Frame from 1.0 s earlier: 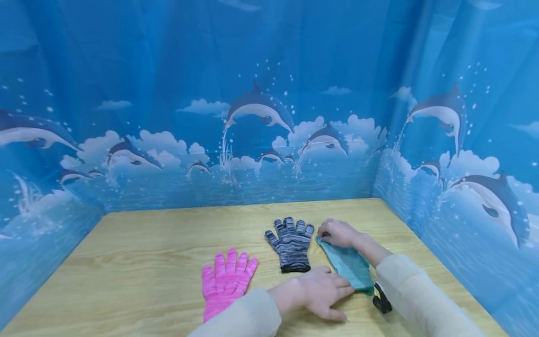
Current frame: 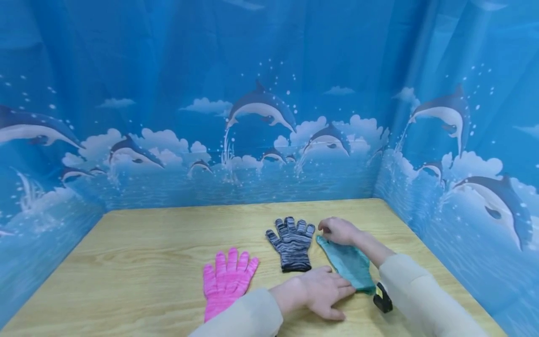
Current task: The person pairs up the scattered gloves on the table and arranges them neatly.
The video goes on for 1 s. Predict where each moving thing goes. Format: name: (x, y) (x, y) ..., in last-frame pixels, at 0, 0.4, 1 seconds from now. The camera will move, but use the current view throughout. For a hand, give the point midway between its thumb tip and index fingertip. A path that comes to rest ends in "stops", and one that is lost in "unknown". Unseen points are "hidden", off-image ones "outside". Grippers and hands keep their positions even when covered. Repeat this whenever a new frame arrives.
left hand: (351, 304) (335, 287) unknown
right hand: (320, 236) (331, 251) unknown

